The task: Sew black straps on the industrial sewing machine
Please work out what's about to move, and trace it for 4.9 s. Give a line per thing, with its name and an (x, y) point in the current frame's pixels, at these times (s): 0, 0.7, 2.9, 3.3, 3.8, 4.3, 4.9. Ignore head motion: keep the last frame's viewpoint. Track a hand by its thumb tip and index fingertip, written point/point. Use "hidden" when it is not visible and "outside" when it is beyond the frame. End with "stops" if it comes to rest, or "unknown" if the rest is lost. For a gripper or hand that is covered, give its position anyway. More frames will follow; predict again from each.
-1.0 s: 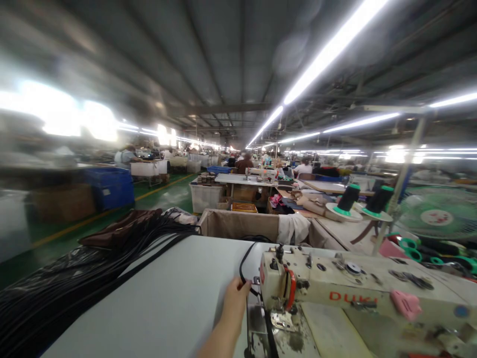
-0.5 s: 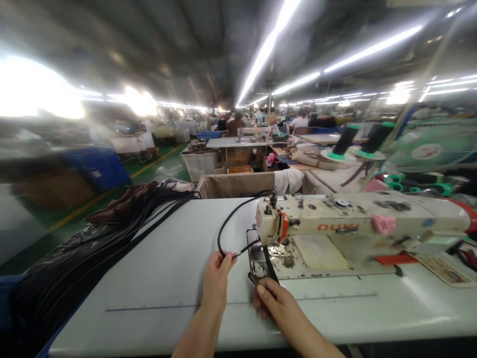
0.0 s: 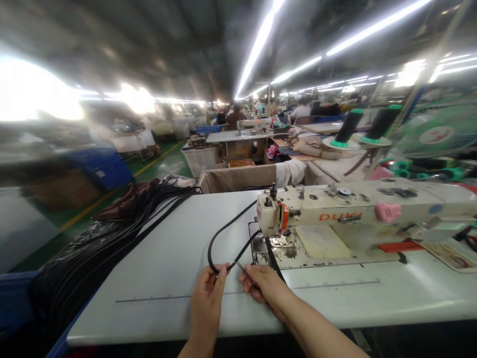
black strap: (271, 257) (269, 248) (271, 254) (275, 265) (276, 265) (277, 268) (272, 255)
small thread snips: (247, 275) (263, 283) (275, 292) (288, 282) hidden hidden (291, 286)
left hand: (224, 269)/(222, 268) (200, 278)/(204, 282) (237, 270)/(243, 258) (273, 273)/(274, 256) (276, 280)/(273, 254) (276, 275)/(274, 255) (274, 271)/(272, 253)
right hand: (244, 261)/(240, 279) (266, 279)/(261, 272) (287, 290)/(273, 266) (288, 283)/(282, 264) unknown

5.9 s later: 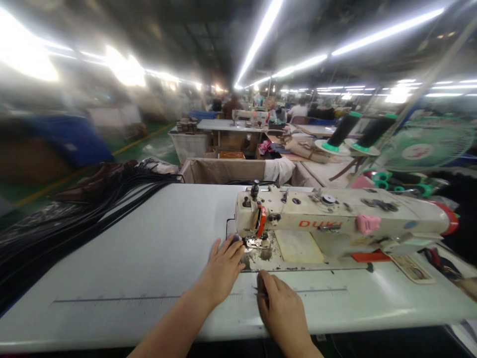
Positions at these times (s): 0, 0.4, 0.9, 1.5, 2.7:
black strap: (244, 242) (241, 184) (219, 203) (204, 209) (207, 261)
small thread snips: (261, 287) (261, 288) (262, 290) (261, 290) (275, 296)
left hand: (241, 260)/(246, 248) (237, 243)/(244, 240) (238, 234)/(243, 229) (232, 241)/(237, 241) (247, 290)/(249, 258)
right hand: (268, 291)/(259, 272) (269, 291)/(260, 273) (270, 292)/(260, 280) (269, 292)/(260, 278) (273, 289)/(265, 280)

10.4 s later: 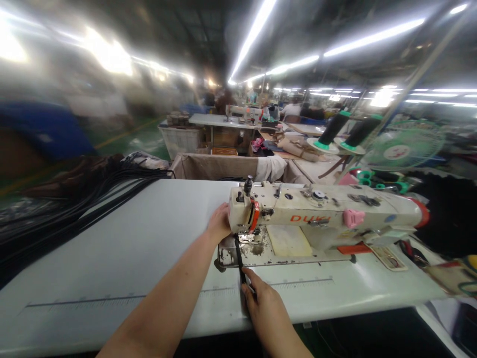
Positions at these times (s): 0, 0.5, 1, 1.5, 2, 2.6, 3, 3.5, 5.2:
black strap: (234, 233) (230, 212) (227, 193) (206, 202) (190, 213) (177, 227) (165, 229) (167, 232) hidden
black strap: (240, 261) (239, 258) (240, 258) (236, 249) (234, 249) (236, 258) (236, 258) (235, 255) hidden
small thread snips: (250, 288) (248, 284) (253, 282) (235, 274) (220, 270) (206, 273) (193, 281) (210, 270) hidden
right hand: (247, 284)/(241, 267) (246, 282)/(242, 264) (248, 276)/(244, 262) (226, 272)/(224, 272) (216, 262)/(212, 276) (203, 262)/(199, 278) (191, 270)/(187, 289) (203, 277)/(206, 276) unknown

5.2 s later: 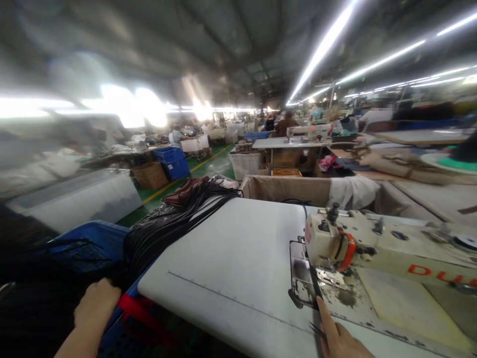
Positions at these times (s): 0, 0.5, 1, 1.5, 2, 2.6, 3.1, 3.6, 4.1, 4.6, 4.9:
black strap: hidden hidden (320, 301) (321, 305) (316, 291) (312, 274) (292, 269) (270, 263) (277, 255) (291, 231) (277, 242)
small thread snips: hidden hidden hidden (326, 357) (337, 356) outside (347, 355) (393, 300) (356, 339) (338, 324) (401, 332)
pale yellow cloth: (406, 310) (406, 310) (406, 310) (406, 310) (406, 310) (406, 310) (406, 310) (392, 300) (349, 332) (355, 318) (432, 336)

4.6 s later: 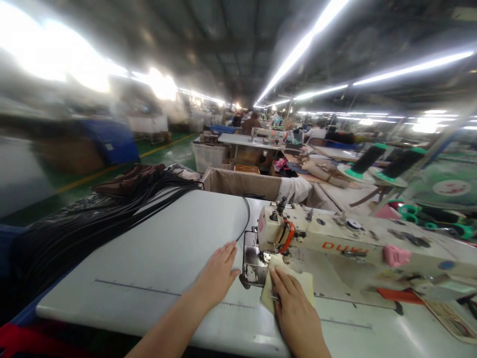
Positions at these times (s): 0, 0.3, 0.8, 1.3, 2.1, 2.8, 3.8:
black strap: (247, 221) (234, 232) (243, 275) (252, 274) (241, 267) (214, 266) (213, 266)
small thread snips: (275, 293) (313, 289) (275, 294) (270, 292) (279, 306) (280, 297) (283, 300)
pale yellow cloth: (287, 286) (328, 288) (336, 288) stops
left hand: (235, 268)/(239, 249) (216, 283)/(228, 264) (261, 308)/(256, 306) (268, 345)/(266, 342) (233, 261)/(235, 263) (177, 238)/(179, 238) (177, 241)/(178, 240)
right hand: (283, 296)/(271, 269) (316, 288)/(307, 268) (263, 285)/(261, 294) (252, 288)/(251, 278) (265, 303)/(255, 297) (269, 299)/(268, 309) (271, 311)/(260, 295)

